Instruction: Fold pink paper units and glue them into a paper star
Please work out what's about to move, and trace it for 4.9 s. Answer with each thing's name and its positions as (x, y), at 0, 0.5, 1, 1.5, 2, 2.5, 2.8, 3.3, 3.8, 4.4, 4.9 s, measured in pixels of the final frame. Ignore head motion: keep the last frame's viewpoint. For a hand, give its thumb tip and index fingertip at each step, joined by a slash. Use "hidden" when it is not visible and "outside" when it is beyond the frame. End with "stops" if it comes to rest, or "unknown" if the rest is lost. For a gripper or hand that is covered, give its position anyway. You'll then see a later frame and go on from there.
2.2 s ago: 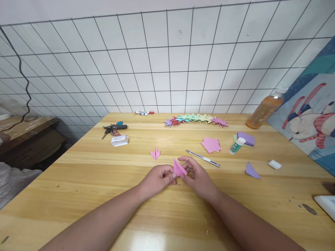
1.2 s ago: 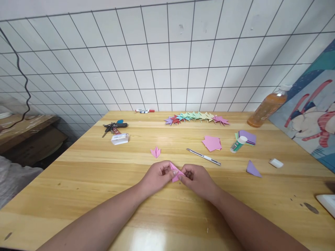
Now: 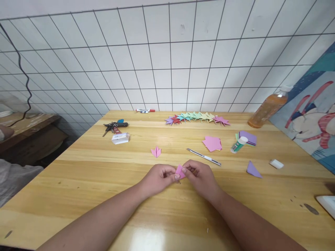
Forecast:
folded pink paper unit: (180, 172) (181, 176) (178, 168) (179, 176) (180, 179) (179, 180) (178, 180) (181, 181) (181, 180) (181, 181) (183, 178)
left hand: (180, 176)/(180, 179) (180, 178)/(178, 184) (179, 169)/(176, 176) (178, 173)/(176, 178) (179, 172)/(178, 178) (176, 168)/(176, 178) (178, 170)/(176, 179) (178, 174)/(179, 182) (176, 172)/(176, 181) (177, 173)/(178, 182) (178, 173)/(175, 183)
right hand: (184, 169)/(182, 173) (182, 171)/(180, 174) (179, 171)/(180, 170) (182, 173)/(183, 175) (182, 172)/(178, 171) (184, 174)/(175, 175) (184, 176)/(175, 177) (181, 172)/(181, 178) (180, 174)/(181, 177) (181, 172)/(184, 181) (182, 169)/(185, 176)

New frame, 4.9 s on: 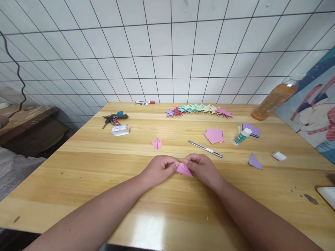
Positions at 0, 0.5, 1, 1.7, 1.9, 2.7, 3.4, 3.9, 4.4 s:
folded pink paper unit: (184, 169) (181, 164) (181, 164) (182, 167) (182, 168) (179, 162) (181, 165) (178, 159) (180, 156)
left hand: (178, 164)/(175, 175) (177, 160)/(176, 170) (178, 162)/(178, 170) (177, 163)/(179, 170) (177, 164)/(179, 170) (178, 161)/(178, 164) (180, 165)/(179, 170) (177, 162)/(176, 167) (179, 161)/(178, 167)
right hand: (183, 160)/(186, 168) (182, 161)/(182, 161) (184, 162)/(184, 163) (183, 161)/(183, 166) (184, 161)/(183, 166) (183, 162)/(185, 165) (187, 161)/(183, 152) (183, 168)/(176, 166) (180, 161)/(181, 162)

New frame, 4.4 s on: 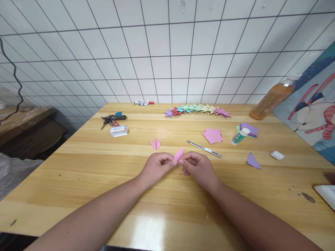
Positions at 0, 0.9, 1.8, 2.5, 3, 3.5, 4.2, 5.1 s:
folded pink paper unit: (178, 156) (180, 156) (179, 156) (181, 161) (181, 163) (178, 164) stops
right hand: (179, 162)/(180, 162) (178, 164)/(180, 162) (180, 161)/(183, 164) (178, 163)/(180, 165) (179, 165)/(180, 167) (182, 160)/(183, 163) (182, 162)/(179, 166) (185, 166)/(179, 167)

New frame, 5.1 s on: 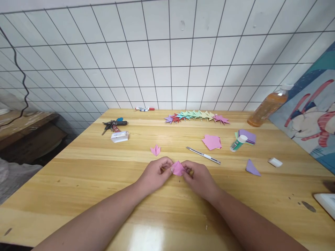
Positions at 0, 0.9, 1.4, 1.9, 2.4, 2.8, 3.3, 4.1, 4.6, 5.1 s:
left hand: (174, 169)/(175, 170) (177, 168)/(176, 168) (178, 168)/(177, 167) (180, 172)/(178, 167) (180, 171)/(179, 168) (181, 172)/(179, 169) (181, 172)/(178, 171) (181, 173)/(178, 170) (177, 170)/(175, 161) (179, 171)/(176, 173)
right hand: (185, 172)/(179, 173) (184, 171)/(179, 171) (181, 170)/(180, 165) (181, 169)/(179, 168) (181, 169)/(180, 169) (181, 169)/(179, 171) (182, 169)/(181, 169) (179, 172)/(181, 174) (181, 175)/(184, 177) (180, 171)/(179, 166)

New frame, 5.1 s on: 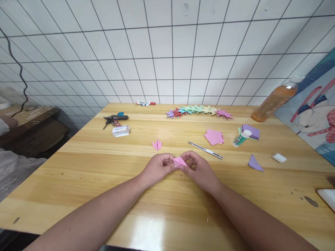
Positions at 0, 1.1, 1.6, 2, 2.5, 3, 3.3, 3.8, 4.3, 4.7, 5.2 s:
left hand: (181, 166)/(177, 167) (179, 163)/(179, 164) (179, 162)/(179, 159) (178, 160)/(179, 159) (178, 160)/(178, 162) (178, 162)/(178, 164) stops
right hand: (181, 166)/(180, 160) (185, 166)/(179, 164) (186, 163)/(180, 156) (186, 165)/(179, 162) (185, 165)/(178, 164) (184, 166)/(177, 155) (185, 164)/(178, 152) (184, 165)/(179, 164) (184, 165)/(180, 156) stops

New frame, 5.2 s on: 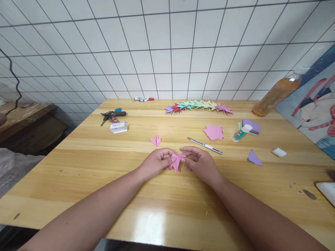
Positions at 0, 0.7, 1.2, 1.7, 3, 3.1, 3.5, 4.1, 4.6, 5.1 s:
left hand: (178, 158)/(178, 160) (179, 157)/(177, 163) (178, 158)/(180, 158) (178, 160)/(180, 151) (180, 169)/(180, 145) (180, 169)/(180, 145) (175, 159)/(174, 140) (177, 163)/(175, 144) (180, 165)/(178, 146) (180, 170)/(181, 148)
right hand: (182, 159)/(181, 153) (182, 162)/(177, 159) (181, 163)/(177, 162) (182, 164)/(176, 163) (179, 164)/(180, 167) (181, 161)/(182, 166) (182, 162)/(185, 166) (181, 163)/(180, 162) (180, 159)/(183, 163) (179, 165)/(181, 169)

